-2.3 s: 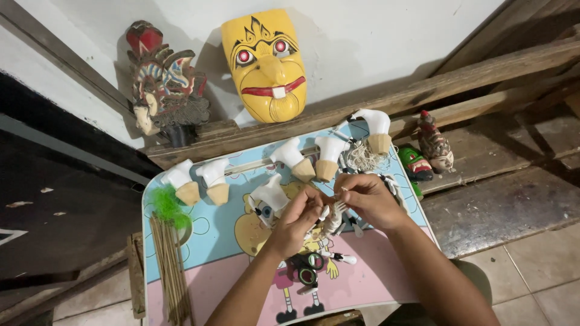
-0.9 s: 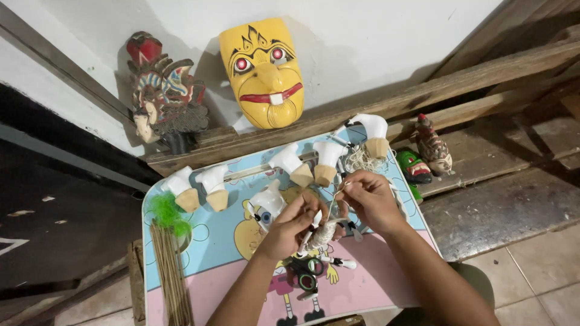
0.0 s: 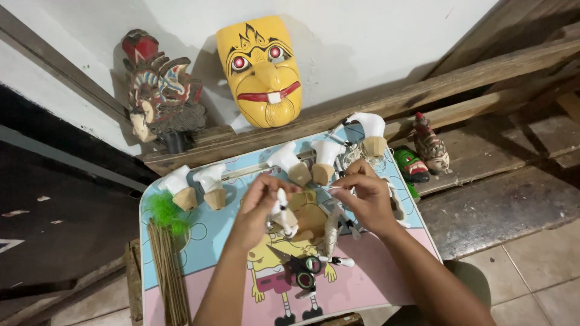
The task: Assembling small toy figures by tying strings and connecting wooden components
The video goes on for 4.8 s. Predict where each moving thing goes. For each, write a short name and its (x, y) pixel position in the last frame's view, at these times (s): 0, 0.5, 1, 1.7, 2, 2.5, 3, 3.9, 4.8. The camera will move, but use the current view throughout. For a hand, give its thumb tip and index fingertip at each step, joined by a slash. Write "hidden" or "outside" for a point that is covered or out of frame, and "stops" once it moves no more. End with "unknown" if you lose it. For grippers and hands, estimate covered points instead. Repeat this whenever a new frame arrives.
white puppet arm with black bands: (283, 203) (262, 199) (251, 200) (246, 207) (262, 210) (268, 213) (270, 214) (267, 213) (255, 200)
white wooden puppet torso with attached arm: (285, 219) (276, 212) (277, 204) (278, 207) (280, 214) (283, 216) (283, 216) hidden (274, 211)
spool of white string: (332, 231) (333, 237) (309, 231) (289, 217) (294, 205) (293, 209) (300, 217) (312, 225) (313, 220)
left hand: (278, 192)/(282, 194) (253, 185)/(255, 186) (240, 188)/(243, 189) (236, 193)/(236, 191) (249, 196)/(249, 194) (255, 198)/(257, 195) (258, 197)/(260, 197) (255, 200)/(256, 198) (246, 190)/(246, 188)
right hand: (331, 191)/(333, 187) (320, 207)/(320, 209) (339, 182)/(337, 193) (387, 166)/(387, 175) (355, 178)/(361, 186) (319, 214)/(324, 200) (320, 205)/(331, 187) (311, 208)/(314, 213) (310, 206)/(305, 209)

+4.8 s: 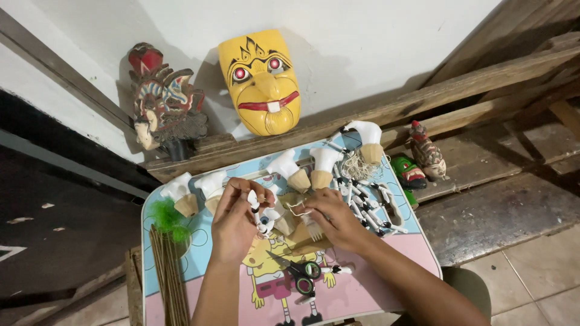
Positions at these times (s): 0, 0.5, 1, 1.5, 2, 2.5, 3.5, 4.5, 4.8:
white puppet arm with black bands: (256, 206) (256, 212) (272, 218) (305, 212) (317, 211) (317, 213) (316, 220) (314, 221) (314, 216)
white wooden puppet torso with attached arm: (274, 217) (275, 218) (278, 227) (266, 201) stops
left hand: (247, 197)/(247, 195) (245, 201)/(246, 198) (264, 207)/(265, 206) (299, 207)/(302, 207) (310, 213)/(310, 212) (312, 213)/(310, 211) (281, 198)/(283, 202) (304, 211)/(305, 214) (307, 212)/(305, 221)
right hand: (309, 212)/(305, 215) (314, 215)/(312, 209) (309, 223)/(304, 216) (315, 232)/(319, 196) (314, 215)/(313, 201) (313, 221)/(313, 205) (314, 218)/(318, 206) (310, 217)/(314, 204) (309, 218)/(312, 205)

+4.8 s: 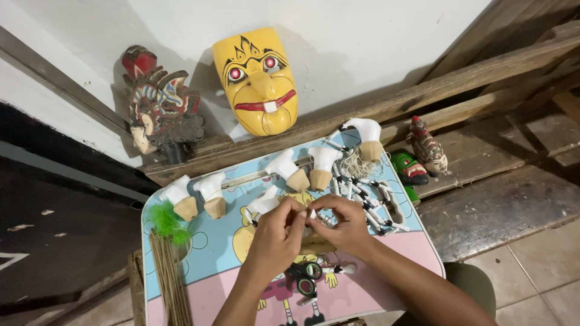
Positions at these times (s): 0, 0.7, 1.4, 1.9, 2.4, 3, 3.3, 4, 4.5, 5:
white puppet arm with black bands: (312, 216) (310, 228) (311, 227) (312, 225) (306, 229) (305, 227) (307, 219) (312, 219) (317, 215) (312, 219)
left hand: (305, 213)/(302, 222) (306, 221)/(286, 235) (299, 210)/(282, 232) (286, 198)/(291, 219) (297, 201)/(289, 226) (303, 211)/(307, 205) (298, 208)/(296, 210) (287, 200)/(291, 212) (308, 211)/(307, 200) (297, 201)/(297, 210)
right hand: (307, 218)/(310, 205) (309, 225)/(312, 214) (303, 221)/(309, 209) (304, 218)/(311, 206) (301, 224)/(310, 212) (299, 218)/(307, 201) (304, 211)/(313, 195) (301, 217)/(309, 198) (314, 203)/(321, 180) (305, 216)/(310, 194)

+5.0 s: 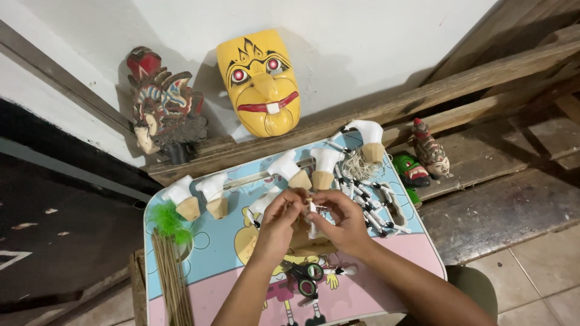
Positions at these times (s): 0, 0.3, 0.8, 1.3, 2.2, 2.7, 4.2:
white puppet arm with black bands: (313, 220) (315, 220) (319, 214) (315, 216) (318, 215) (322, 215) (309, 203)
left hand: (298, 202)/(299, 211) (287, 200)/(288, 209) (301, 207)/(311, 195) (304, 204)/(302, 220) (290, 200)/(294, 210) (287, 200)/(289, 212) (309, 202)/(310, 201)
right hand: (306, 216)/(312, 195) (310, 214)/(312, 194) (318, 204)/(318, 186) (313, 210)/(313, 197) (303, 226)/(312, 203) (314, 215)/(316, 206) (314, 204)/(312, 194)

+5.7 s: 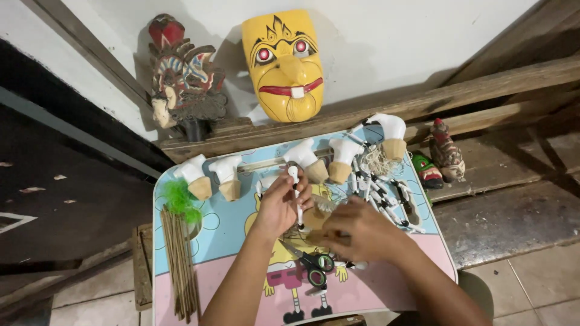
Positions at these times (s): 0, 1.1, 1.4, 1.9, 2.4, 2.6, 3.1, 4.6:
white puppet arm with black bands: (296, 194) (298, 196) (301, 198) (303, 199) stops
wooden-handled knife: (324, 238) (338, 192) (361, 188) (361, 195) (360, 196) (361, 196) (365, 194) (358, 188)
left hand: (292, 178)/(301, 173) (296, 182)/(301, 174) (299, 183)/(305, 170) (303, 184)/(309, 173) (304, 187)/(310, 174) (306, 188)/(309, 176) (312, 192)/(311, 182) (312, 189)/(310, 177)
right hand: (321, 245)/(324, 240) (345, 205)/(342, 189) (349, 190)/(362, 179) (360, 196)/(364, 187) (360, 197)/(363, 188) (359, 196)/(363, 187) (379, 201)/(379, 184) (381, 178)/(373, 187)

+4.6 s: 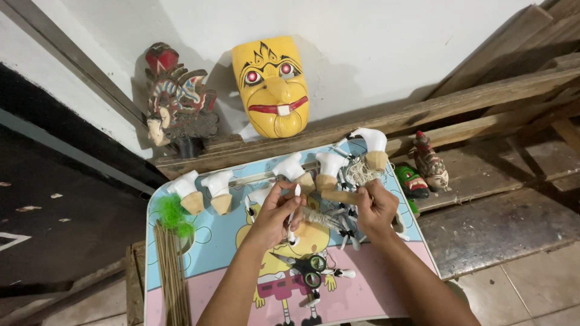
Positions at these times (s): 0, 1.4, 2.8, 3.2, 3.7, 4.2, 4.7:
right hand: (363, 187)/(357, 196) (364, 192)/(358, 174) (353, 184)/(350, 185) (353, 190)/(357, 191) (360, 183)/(353, 178) (363, 187)/(355, 175) (364, 195)/(363, 179)

